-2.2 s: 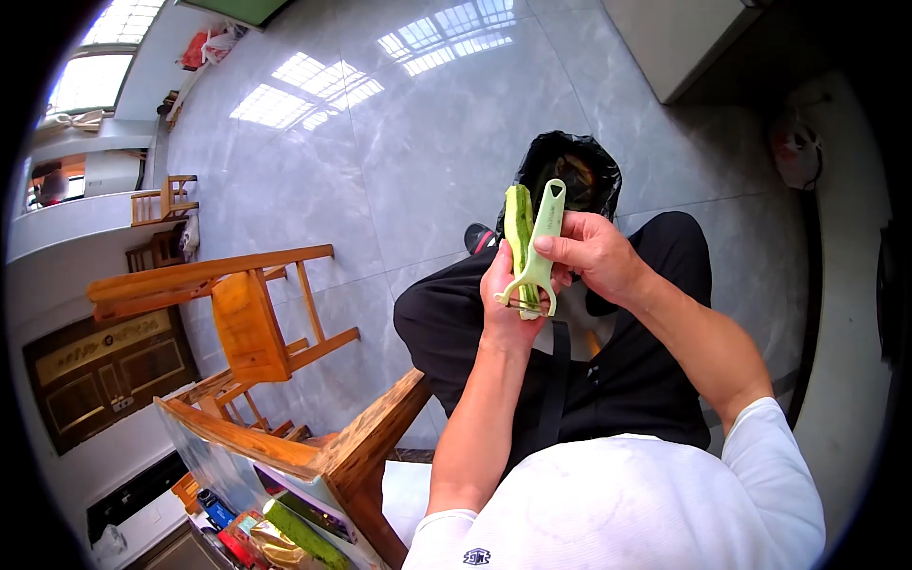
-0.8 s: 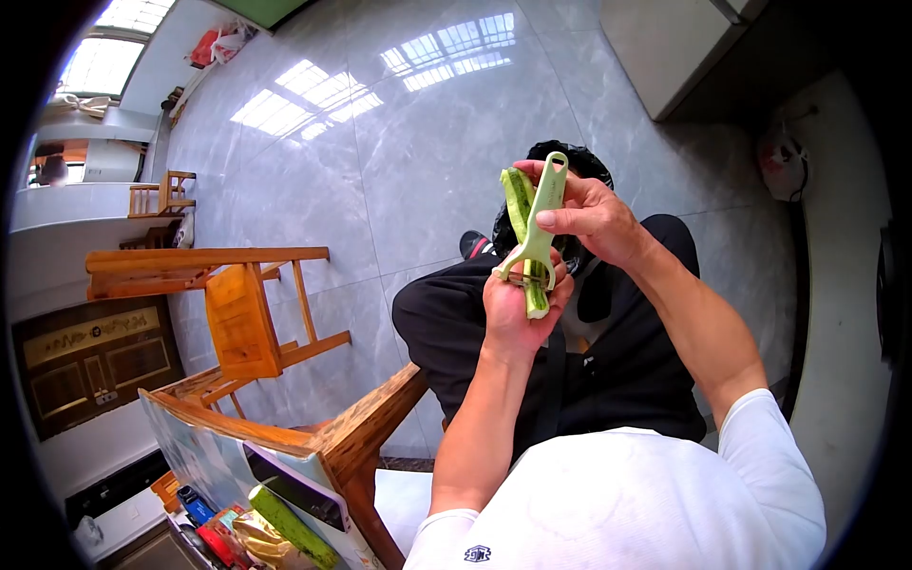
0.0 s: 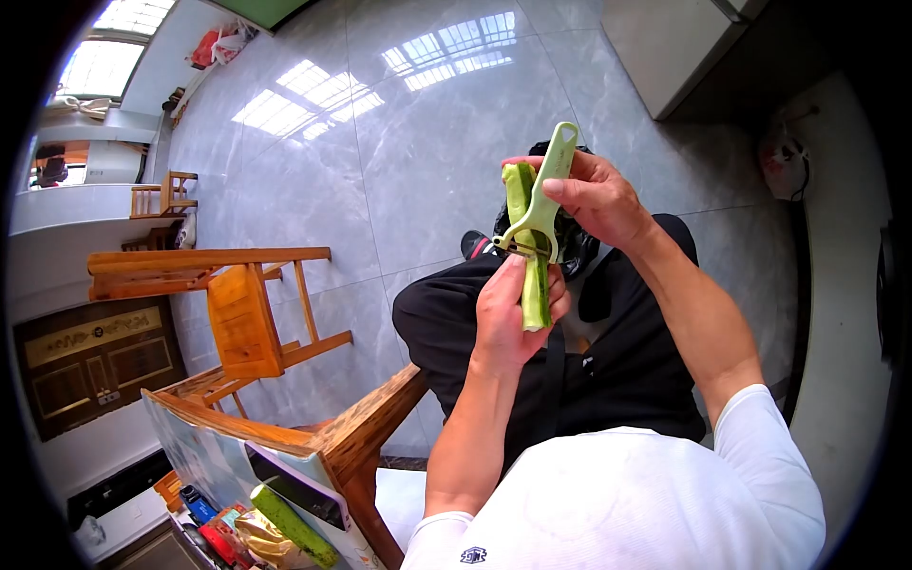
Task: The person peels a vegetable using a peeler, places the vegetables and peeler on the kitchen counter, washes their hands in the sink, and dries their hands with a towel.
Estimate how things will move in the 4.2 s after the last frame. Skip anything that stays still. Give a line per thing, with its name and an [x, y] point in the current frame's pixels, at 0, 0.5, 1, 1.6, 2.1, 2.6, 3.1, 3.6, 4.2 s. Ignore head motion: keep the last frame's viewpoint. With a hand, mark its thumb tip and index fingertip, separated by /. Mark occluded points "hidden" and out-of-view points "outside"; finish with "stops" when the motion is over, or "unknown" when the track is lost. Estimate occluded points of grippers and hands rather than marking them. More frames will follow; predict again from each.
light green peeler: [546, 197] [546, 189] [543, 190] [543, 181] [537, 181] [544, 176] [544, 180] [539, 162] [538, 153]
left hand: [518, 251]/[544, 253] [523, 264]/[546, 262] [520, 253]/[541, 241] [529, 260]/[543, 243] [524, 239]/[510, 200] [516, 234]/[532, 220] [524, 235]/[530, 215] [512, 224]/[529, 213] [503, 221]/[524, 213]
right hand: [550, 180]/[520, 164] [554, 173]/[528, 168] [551, 168]/[531, 165] [552, 163]/[531, 163] [542, 162]/[521, 166] [551, 157]/[531, 157] [548, 164]/[531, 169] [548, 144]/[531, 153] [544, 135]/[530, 142]

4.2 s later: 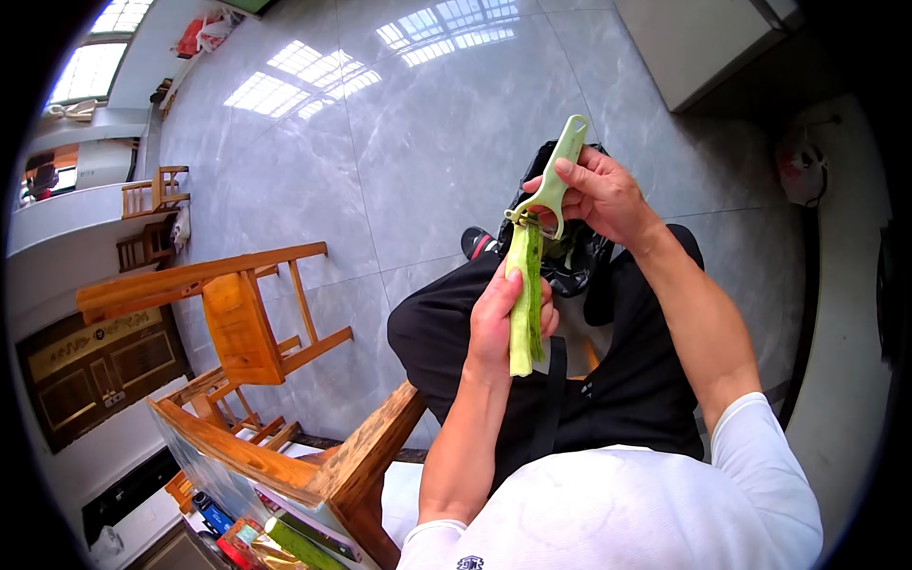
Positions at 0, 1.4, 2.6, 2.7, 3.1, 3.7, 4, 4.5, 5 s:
peeled pale green vegetable: [523, 294] [533, 265] [525, 277] [522, 270] [533, 232] [535, 233] [535, 237] [527, 247] [544, 254]
light green peeler: [556, 180] [572, 173] [580, 187] [581, 189] [581, 191] [571, 193] [572, 190] [602, 207] [589, 236]
left hand: [512, 267]/[535, 253] [528, 249]/[544, 236] [515, 255]/[539, 248] [518, 248]/[536, 238] [552, 222]/[541, 214] [553, 230]/[546, 226] [552, 228]/[546, 228] [504, 225]/[542, 229] [521, 233]/[563, 245]
right hand: [565, 159]/[546, 164] [574, 161]/[567, 167] [578, 182]/[579, 181] [580, 184]/[579, 183] [577, 189]/[574, 189] [572, 190]/[573, 186] [569, 185]/[572, 185] [608, 195]/[595, 199] [596, 225]/[579, 230]

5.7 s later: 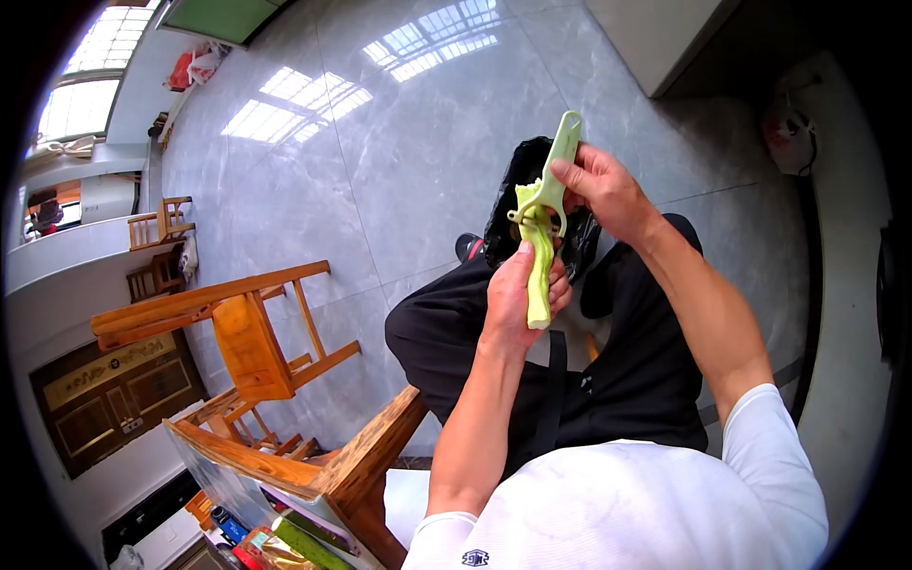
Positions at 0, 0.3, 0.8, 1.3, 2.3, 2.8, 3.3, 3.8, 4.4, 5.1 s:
peeled pale green vegetable: [539, 256] [530, 266] [507, 283] [474, 318] outside outside outside outside [435, 170] outside
light green peeler: [554, 174] [558, 150] [534, 180] [552, 172] [257, 510] outside [304, 534] [338, 299] [675, 58] hidden
unpeeled green vegetable: [311, 546] [311, 546] [311, 546] [311, 546] [311, 546] [311, 546] outside [333, 308] [640, 57] hidden
left hand: [524, 240]/[554, 245] [515, 251]/[546, 254] [487, 272]/[520, 271] [447, 316]/[484, 308] outside outside outside outside [383, 113]/[458, 99] unknown
right hand: [555, 163]/[546, 172] [555, 141]/[549, 147] [535, 189]/[539, 181] [550, 173]/[555, 170] [280, 521]/[260, 522] [300, 567]/outside [277, 569]/[277, 565] [325, 382]/[332, 332] [649, 43]/[640, 59] unknown

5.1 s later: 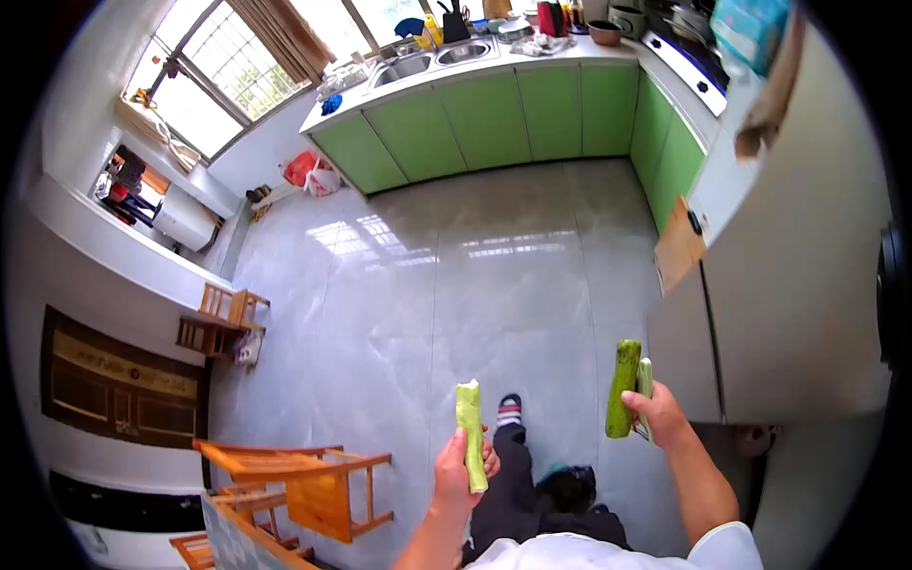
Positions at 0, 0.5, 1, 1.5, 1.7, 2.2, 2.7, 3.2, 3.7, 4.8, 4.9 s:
peeled pale green vegetable: [472, 435] [458, 187] [477, 98] [476, 75] [476, 72] [476, 63] [483, 62] stops
light green peeler: [644, 392] [644, 219] [591, 98] [551, 66] [536, 54] [501, 40] [461, 55] [500, 56] [513, 58] hidden hidden
unpeeled green vegetable: [623, 388] [623, 206] [574, 91] [538, 62] [525, 51] [491, 39] [454, 57] [498, 59] stops
left hand: [455, 424]/[482, 425] [445, 153]/[466, 160] [470, 72]/[482, 79] [471, 57]/[475, 64] [475, 55]/[472, 63] [473, 50]/[468, 50] [443, 63]/[441, 68] [474, 160]/[474, 170] [479, 151]/[475, 162] [381, 124]/[383, 127] [379, 101]/[382, 103]
right hand: [626, 390]/[622, 389] [627, 200]/[624, 207] [574, 84]/[575, 93] [537, 56]/[539, 63] [523, 46]/[525, 52] [487, 33]/[490, 41] [452, 51]/[456, 57] [492, 57]/[505, 60] [510, 59]/[513, 54] [431, 46]/[432, 43] [430, 45]/[433, 42]

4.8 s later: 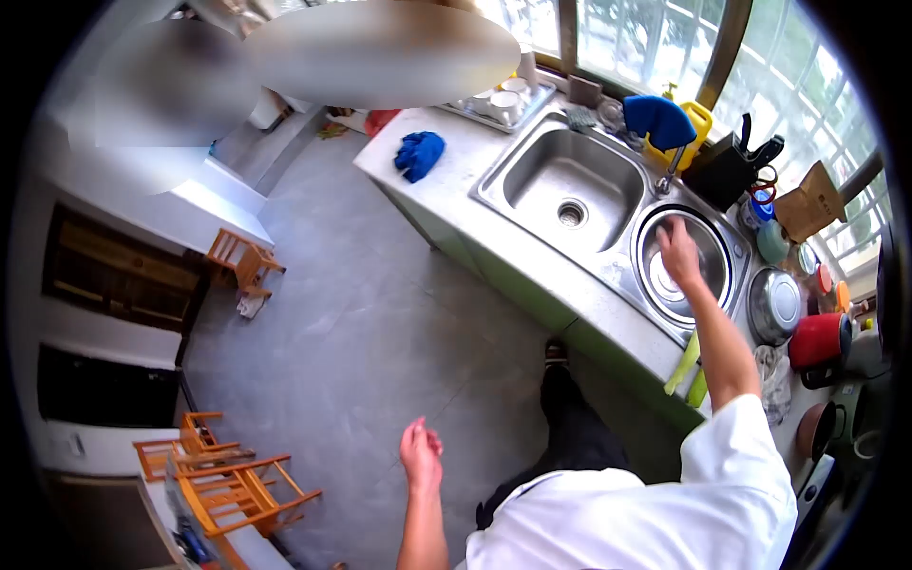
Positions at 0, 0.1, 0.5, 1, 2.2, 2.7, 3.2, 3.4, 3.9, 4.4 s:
left hand: [419, 426]/[423, 418] [450, 356]/[457, 351] [565, 156]/[573, 163] [606, 137]/[610, 146] [601, 148]/[602, 153] [584, 159]/[585, 163] [616, 122]/[621, 107] [591, 160]/[596, 147] [567, 180]/[578, 176] [668, 437]/[689, 432]
right hand: [660, 229]/[668, 216] [663, 196]/[672, 185] [653, 180]/[654, 184] [620, 149]/[621, 155] [604, 143]/[600, 154] [642, 168]/[642, 170] [620, 109]/[623, 105] [603, 128]/[614, 117] [585, 189]/[589, 189] [652, 548]/[656, 541]

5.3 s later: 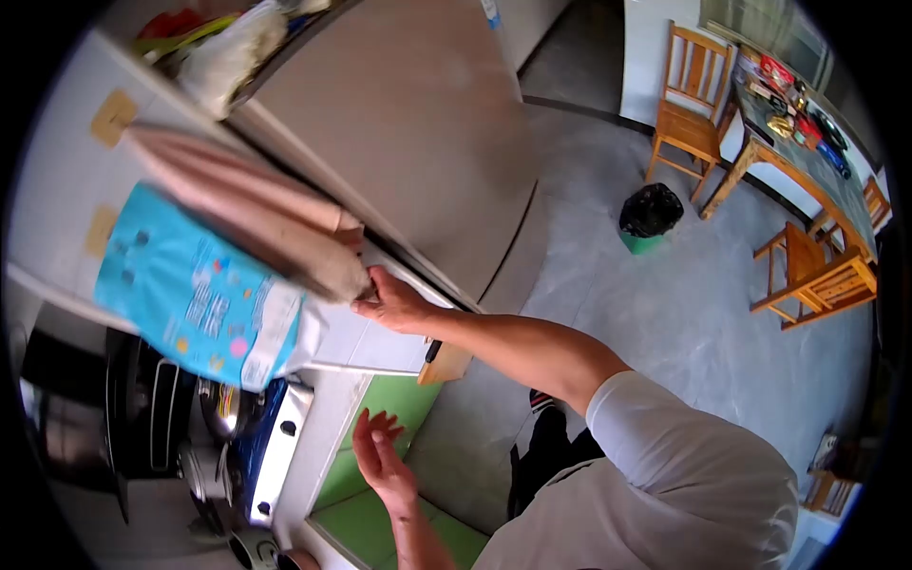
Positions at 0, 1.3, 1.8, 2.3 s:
beige hand towel: [256, 221] [266, 200] [316, 221] hidden
left hand: [373, 432]/[365, 411] [365, 287]/[383, 272] [445, 333]/[440, 325] [641, 261]/[637, 257]
right hand: [354, 306]/[365, 279] [354, 241]/[345, 247] [530, 259]/[520, 261] [740, 280]/[731, 281]

